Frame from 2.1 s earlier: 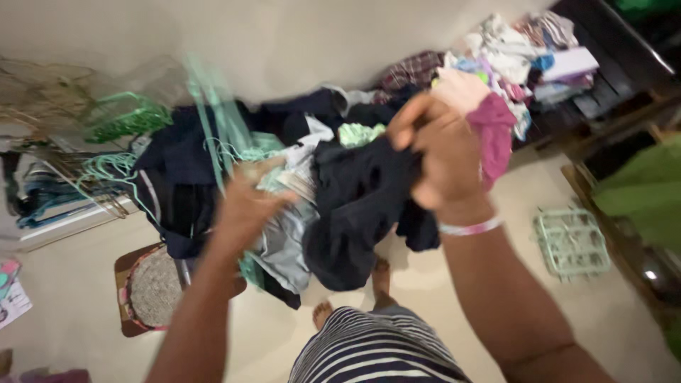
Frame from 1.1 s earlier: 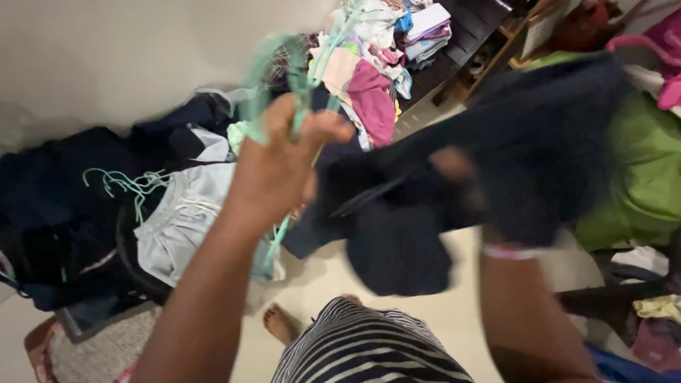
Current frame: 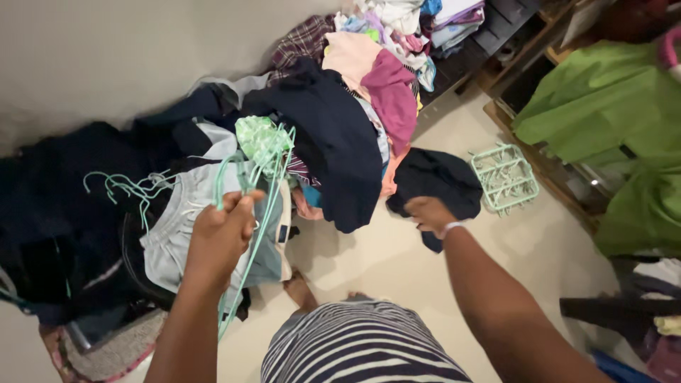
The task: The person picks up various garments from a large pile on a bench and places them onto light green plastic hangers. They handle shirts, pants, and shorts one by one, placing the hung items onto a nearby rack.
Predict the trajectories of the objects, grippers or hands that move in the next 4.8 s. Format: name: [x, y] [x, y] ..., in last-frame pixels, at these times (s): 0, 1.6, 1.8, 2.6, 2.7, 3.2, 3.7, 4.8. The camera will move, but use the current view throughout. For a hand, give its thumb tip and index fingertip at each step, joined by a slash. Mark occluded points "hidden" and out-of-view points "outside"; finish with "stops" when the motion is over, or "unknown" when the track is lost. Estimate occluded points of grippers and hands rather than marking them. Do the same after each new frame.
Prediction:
bunch of mint green hangers: [255, 207] [307, 133] [315, 131] [266, 164] [243, 189] [129, 262] [85, 296] [126, 227]
navy garment: [330, 144] hidden [602, 122] [442, 185] stops
light grey drawstring shorts: [186, 229] [186, 229] [186, 229] [186, 229] [186, 229] [186, 229] [223, 215] [197, 259]
left hand: [247, 198]/[259, 198] [305, 127]/[314, 130] [313, 123]/[320, 127] [253, 182]/[257, 185] [234, 202]/[231, 206] [142, 293]/[156, 301] [134, 294]/[101, 287] [147, 245]/[132, 242]

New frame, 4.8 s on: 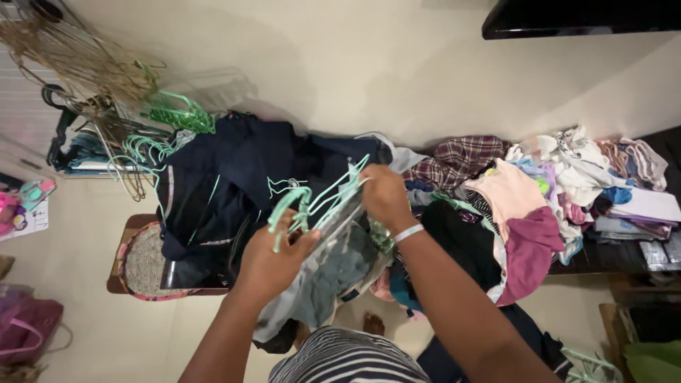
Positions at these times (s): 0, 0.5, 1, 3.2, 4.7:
bunch of mint green hangers: [309, 213] [245, 178] [249, 167] [621, 367] [312, 225]
light grey drawstring shorts: [319, 261] [323, 294] [393, 240] outside [515, 361]
left hand: [314, 234]/[302, 224] [254, 171]/[256, 175] [301, 191]/[283, 160] [651, 370]/[647, 359] [310, 235]/[319, 240]
right hand: [369, 175]/[365, 176] [340, 263]/[329, 239] [450, 153]/[448, 153] outside [351, 239]/[351, 243]

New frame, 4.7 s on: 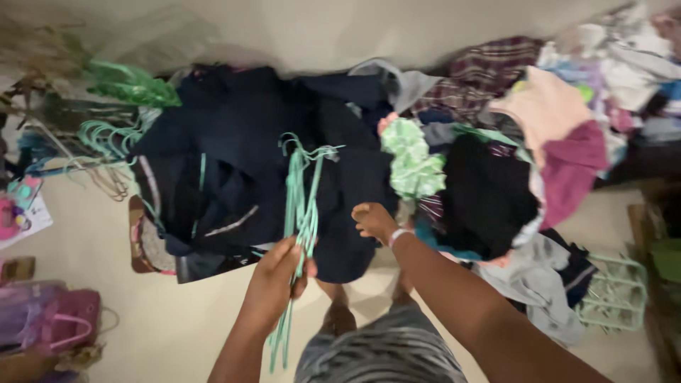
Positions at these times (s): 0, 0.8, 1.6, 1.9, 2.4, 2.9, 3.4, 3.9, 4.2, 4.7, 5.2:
bunch of mint green hangers: [298, 234] [238, 238] [312, 213] [354, 215] [413, 193] [386, 172] [406, 156] [658, 304] outside outside outside
dark navy pants: [351, 213] [351, 213] [325, 268] [339, 270] [367, 251] [385, 221] [438, 256] outside [608, 337] outside outside
left hand: [298, 247]/[311, 250] [243, 278]/[245, 281] [321, 265]/[331, 268] [354, 274]/[350, 241] [396, 251]/[392, 223] [376, 217]/[383, 201] [415, 174]/[409, 168] outside outside outside outside
right hand: [352, 214]/[353, 217] [297, 162]/[297, 159] [362, 203]/[363, 179] [394, 168]/[413, 133] [479, 148]/[480, 126] [497, 179]/[481, 175] [546, 265]/[551, 248] unknown

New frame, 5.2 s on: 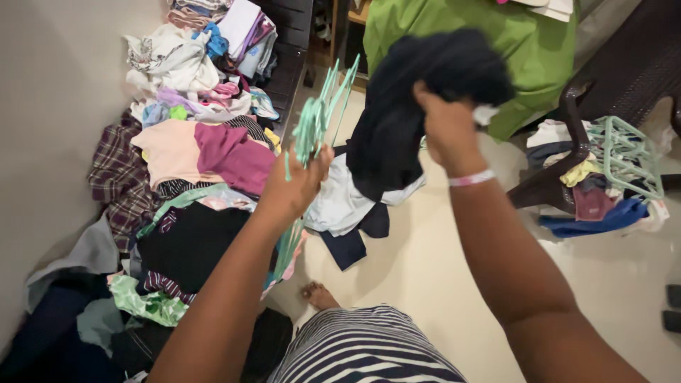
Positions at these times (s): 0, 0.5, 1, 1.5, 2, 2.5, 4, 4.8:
bunch of mint green hangers: [312, 133] [287, 185] [203, 271] [116, 362] [96, 364] [68, 368] [83, 366] [96, 355]
dark navy pants: [420, 101] [350, 176] stops
left hand: [329, 153]/[329, 161] [290, 191]/[295, 176] [200, 276]/[216, 265] [136, 364]/[143, 349] outside/[121, 373] outside outside/[82, 373] [81, 377]/[93, 367]
right hand: [418, 85]/[424, 72] [342, 206]/[340, 202] [210, 262]/[204, 261] [102, 345]/[103, 348] [101, 363]/[97, 356] outside/[62, 368] [88, 364]/[90, 356] [91, 355]/[101, 344]

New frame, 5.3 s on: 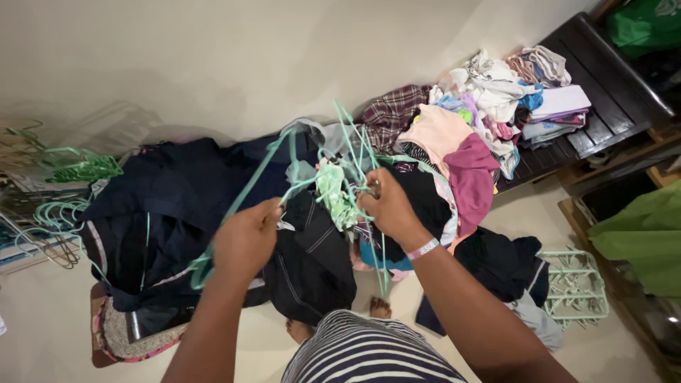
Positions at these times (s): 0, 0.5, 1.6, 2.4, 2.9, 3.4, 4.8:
bunch of mint green hangers: [319, 191] [325, 196] [339, 200] [322, 201] [347, 200] [326, 198] [210, 229]
left hand: [278, 211]/[278, 200] [287, 218]/[289, 212] [346, 212]/[324, 211] [270, 165]/[260, 163] [349, 219]/[345, 217] [331, 214]/[333, 221] [223, 253]/[225, 260]
right hand: [359, 197]/[364, 186] [352, 200]/[360, 192] [356, 192]/[356, 187] [365, 211]/[359, 204] [350, 191]/[352, 182] [384, 183]/[379, 178] [277, 230]/[272, 215]

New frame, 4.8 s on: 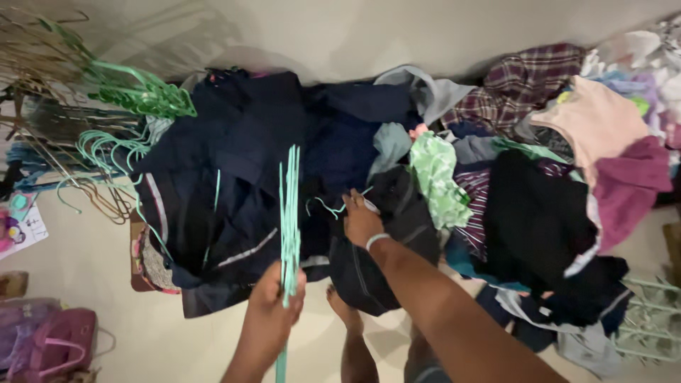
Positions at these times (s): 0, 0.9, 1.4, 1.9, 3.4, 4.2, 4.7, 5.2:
bunch of mint green hangers: [289, 234] [292, 229] [354, 218] [456, 249] [367, 220] [427, 267] [430, 248] [421, 244]
black shorts with grey drawstring: [385, 250] [401, 298] [415, 319] [428, 318] [413, 353] [390, 367] [415, 345] [396, 332]
mint green hanger: [332, 210] [460, 254] [493, 275] [562, 254] hidden hidden hidden hidden
left hand: [303, 276]/[302, 284] [347, 295]/[304, 275] [396, 313]/[349, 285] [469, 349]/[437, 283] [372, 254]/[342, 261] [427, 318]/[398, 283] [449, 294]/[387, 262] [427, 290]/[378, 268]
right hand: [347, 219]/[344, 199] [500, 209]/[515, 199] [641, 237]/[624, 222] [584, 261]/[561, 255] outside [511, 298]/[524, 298] [580, 237]/[567, 229] [565, 260]/[568, 248]

